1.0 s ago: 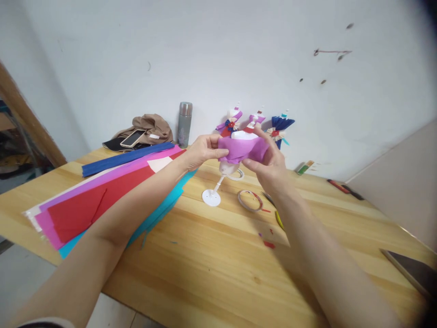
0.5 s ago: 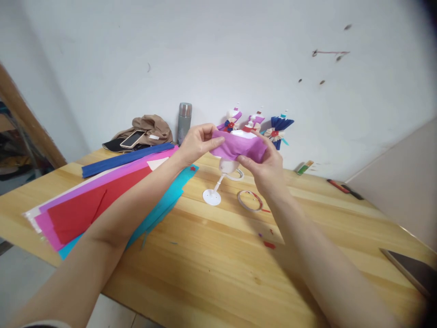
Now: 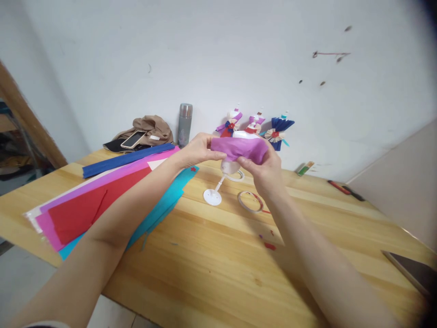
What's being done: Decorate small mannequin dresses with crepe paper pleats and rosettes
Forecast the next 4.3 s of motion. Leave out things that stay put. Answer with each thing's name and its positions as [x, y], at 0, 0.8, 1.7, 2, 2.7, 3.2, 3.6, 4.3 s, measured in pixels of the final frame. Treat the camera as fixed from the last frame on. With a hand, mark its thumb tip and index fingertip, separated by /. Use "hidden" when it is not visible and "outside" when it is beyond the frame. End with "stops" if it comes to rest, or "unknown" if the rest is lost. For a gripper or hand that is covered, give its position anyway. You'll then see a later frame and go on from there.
purple crepe paper piece: [238, 149] [240, 148] [239, 150] [252, 142] [266, 133] [269, 136] [266, 140] [265, 143]
small white mannequin on stand: [230, 167] [229, 167] [226, 172] [234, 165] [246, 158] [243, 156] [241, 159] [243, 164]
left hand: [232, 159]/[227, 154] [229, 147]/[228, 147] [234, 124]/[225, 138] [235, 136]/[237, 135] [258, 170]/[244, 124] [255, 157]/[246, 120] [264, 157]/[248, 110] [263, 152]/[251, 119]
right hand: [233, 157]/[245, 137] [231, 157]/[243, 143] [230, 161]/[239, 144] [239, 151]/[252, 137] [253, 142]/[268, 127] [251, 144]/[265, 129] [247, 149]/[261, 131] [245, 153]/[256, 134]

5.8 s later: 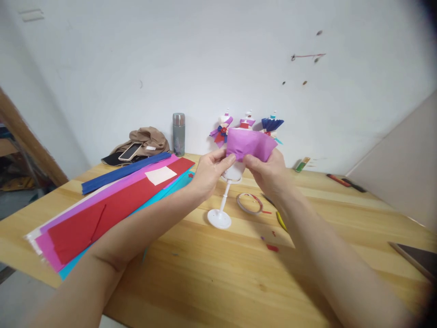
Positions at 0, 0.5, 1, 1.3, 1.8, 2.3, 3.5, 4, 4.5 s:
purple crepe paper piece: [249, 145] [246, 145] [241, 144] [238, 144] [236, 145] [237, 151] [237, 149] [228, 147] [224, 145]
small white mannequin on stand: [234, 170] [231, 170] [227, 166] [225, 165] [225, 168] [229, 172] [231, 171] [225, 166] [223, 165]
left hand: [244, 156]/[241, 155] [242, 155]/[238, 158] [235, 155]/[230, 151] [231, 153]/[228, 148] [228, 156]/[231, 147] [232, 163]/[235, 154] [238, 164]/[236, 157] [234, 159]/[230, 155] [230, 157]/[226, 155]

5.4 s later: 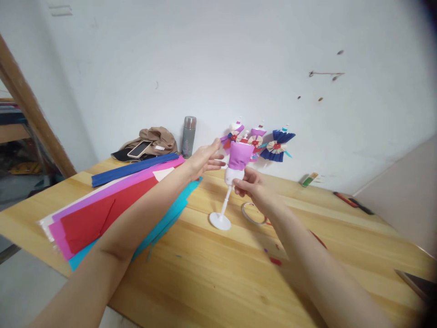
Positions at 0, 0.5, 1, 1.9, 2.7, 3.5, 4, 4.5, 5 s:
purple crepe paper piece: [240, 156] [211, 181] [202, 194] [205, 203] [213, 193] [217, 179] [221, 175] [228, 167] [224, 168]
small white mannequin on stand: [234, 176] [220, 198] [213, 212] [215, 215] [224, 206] [228, 192] [225, 192] [231, 188] [230, 186]
left hand: [221, 137]/[223, 149] [205, 120]/[209, 119] [214, 173]/[204, 179] [205, 196]/[208, 193] [209, 194]/[211, 194] [215, 179]/[215, 183] [214, 179]/[213, 176] [221, 167]/[219, 169] [218, 163]/[214, 166]
right hand: [230, 180]/[231, 175] [215, 201]/[219, 204] [208, 216]/[209, 212] [210, 220]/[214, 212] [219, 209]/[223, 204] [226, 187]/[225, 194] [225, 188]/[224, 193] [230, 192]/[223, 186] [229, 184]/[227, 189]

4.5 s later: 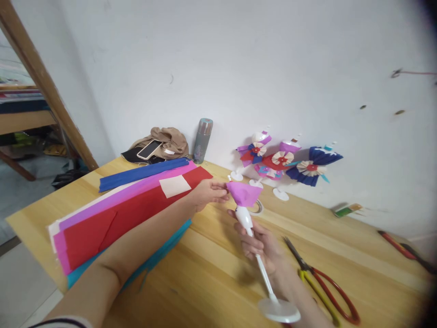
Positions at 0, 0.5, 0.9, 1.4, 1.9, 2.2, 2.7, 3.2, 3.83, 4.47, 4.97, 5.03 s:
purple crepe paper piece: [243, 193] [238, 193] [237, 194] [237, 192] [228, 199] [225, 210] [226, 215] [210, 229] [205, 243] [212, 227] [215, 220] [217, 221]
small white mannequin on stand: [244, 217] [243, 216] [246, 216] [251, 213] [248, 213] [244, 216] [243, 218] [252, 211] [258, 216] [261, 215] stops
left hand: [235, 195]/[232, 190] [232, 186]/[227, 189] [231, 198]/[231, 194] [223, 189]/[222, 188] [229, 192]/[224, 181] [238, 198]/[237, 205] [238, 206]/[229, 210] [209, 236]/[217, 229] [212, 226]/[212, 222] [210, 212]/[218, 212] [212, 218]/[212, 213] [214, 220]/[215, 215]
right hand: [242, 222]/[234, 211] [242, 215]/[238, 218] [241, 213]/[240, 209] [247, 209]/[248, 208] [239, 212]/[244, 204] [235, 218]/[241, 207] [235, 217]/[238, 211] [254, 211]/[248, 208] [257, 222]/[260, 209] [245, 222]/[247, 206] [257, 246]/[256, 234] [254, 253]/[254, 238]

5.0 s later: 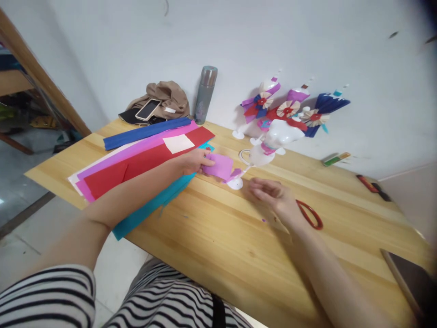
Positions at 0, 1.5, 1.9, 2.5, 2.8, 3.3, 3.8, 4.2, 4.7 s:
purple crepe paper piece: [220, 167] [222, 184] [224, 188] [217, 176] [225, 189] [248, 215] [248, 223] [243, 224] [237, 224]
scissors with red and yellow handles: [302, 209] [294, 205] [305, 200] [268, 229] [246, 247] stops
left hand: [217, 166]/[217, 163] [217, 189]/[222, 179] [219, 194]/[226, 183] [215, 179]/[217, 172] [223, 191]/[227, 184] [239, 216]/[233, 213] [238, 206]/[238, 205] [244, 228]/[241, 218] [239, 224]/[232, 224]
right hand: [251, 188]/[251, 179] [291, 203]/[300, 196] [299, 207]/[301, 186] unknown

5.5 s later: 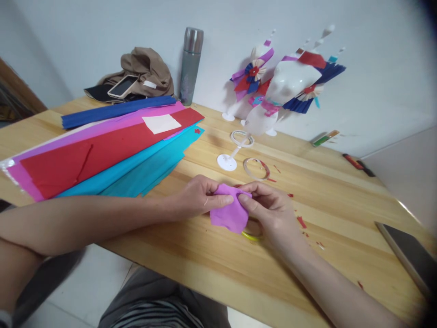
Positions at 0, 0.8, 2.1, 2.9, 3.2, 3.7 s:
purple crepe paper piece: [229, 208] [230, 209] [227, 184] [231, 198] [229, 200] [227, 195]
left hand: [236, 202]/[228, 212] [234, 200]/[221, 209] [233, 187]/[227, 185] [235, 202]/[224, 204] [233, 202]/[224, 205] [230, 195]/[223, 201]
right hand: [235, 194]/[236, 198] [243, 191]/[243, 203] [242, 206]/[251, 179] [236, 194]/[238, 200] [237, 193]/[239, 204] [247, 188]/[251, 183]

